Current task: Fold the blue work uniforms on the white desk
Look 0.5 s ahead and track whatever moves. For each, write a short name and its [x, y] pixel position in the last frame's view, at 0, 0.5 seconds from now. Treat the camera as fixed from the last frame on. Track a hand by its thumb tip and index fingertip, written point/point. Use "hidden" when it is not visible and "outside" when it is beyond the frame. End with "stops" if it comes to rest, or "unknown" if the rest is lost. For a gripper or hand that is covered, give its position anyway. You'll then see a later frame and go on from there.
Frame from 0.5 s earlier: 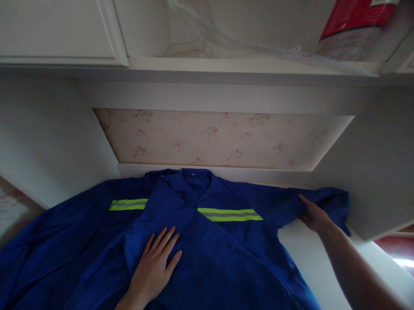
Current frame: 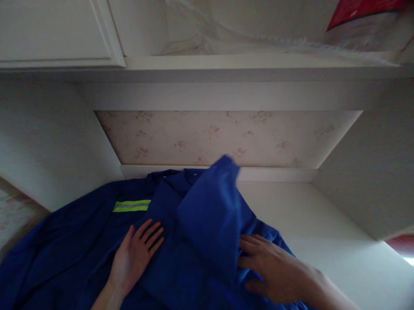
left hand: [140, 228]/[155, 223] [127, 254]/[138, 254]
right hand: [254, 280]/[238, 265] [275, 249]/[249, 227]

